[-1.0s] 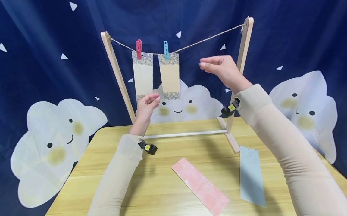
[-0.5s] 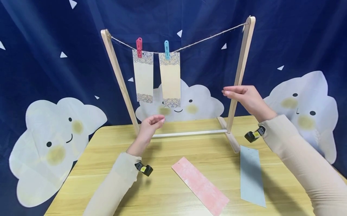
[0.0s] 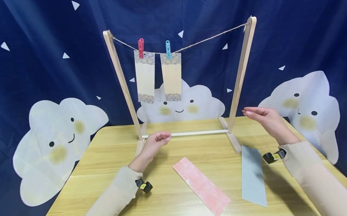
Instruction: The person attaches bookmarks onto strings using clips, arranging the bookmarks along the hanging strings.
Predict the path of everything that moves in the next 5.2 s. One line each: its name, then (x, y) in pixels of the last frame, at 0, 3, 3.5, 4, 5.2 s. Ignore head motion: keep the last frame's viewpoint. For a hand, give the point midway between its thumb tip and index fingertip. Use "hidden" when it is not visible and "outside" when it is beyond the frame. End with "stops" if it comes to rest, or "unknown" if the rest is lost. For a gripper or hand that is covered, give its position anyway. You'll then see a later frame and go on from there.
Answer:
pink bookmark: (201, 185) (204, 184) (201, 180) (197, 173) (191, 134)
red clothespin: hidden (295, 156) (296, 157) (297, 153) (244, 127)
left hand: (169, 138) (194, 168) (192, 169) (186, 168) (178, 137)
right hand: (245, 111) (299, 158) (302, 162) (304, 156) (248, 123)

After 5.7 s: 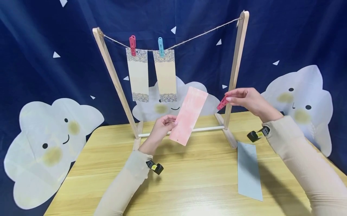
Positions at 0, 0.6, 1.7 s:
pink bookmark: (189, 116) (188, 96) (188, 77)
red clothespin: (223, 103) (210, 74) (192, 27)
left hand: (176, 121) (177, 105) (179, 89)
right hand: (226, 97) (211, 66) (196, 15)

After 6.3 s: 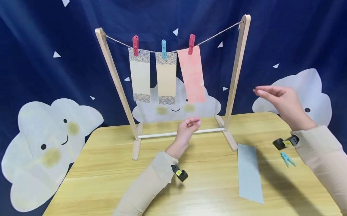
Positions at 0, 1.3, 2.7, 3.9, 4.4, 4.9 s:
light blue bookmark: (250, 173) (250, 173) (245, 170) (216, 143) (212, 136) (212, 133)
blue clothespin: (287, 159) (287, 159) (287, 159) (287, 158) (284, 156) (274, 141)

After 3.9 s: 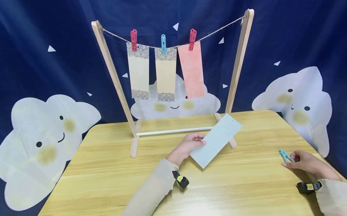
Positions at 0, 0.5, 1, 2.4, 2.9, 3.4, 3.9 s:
light blue bookmark: (216, 141) (212, 134) (211, 131) (207, 97) (209, 88) (211, 81) hidden
blue clothespin: (286, 157) (283, 154) (273, 139) (240, 85) (237, 63) (230, 43) hidden
left hand: (206, 142) (202, 136) (201, 134) (198, 104) (199, 96) (201, 90) unknown
right hand: (289, 163) (288, 160) (279, 143) (244, 82) (241, 57) (232, 35) unknown

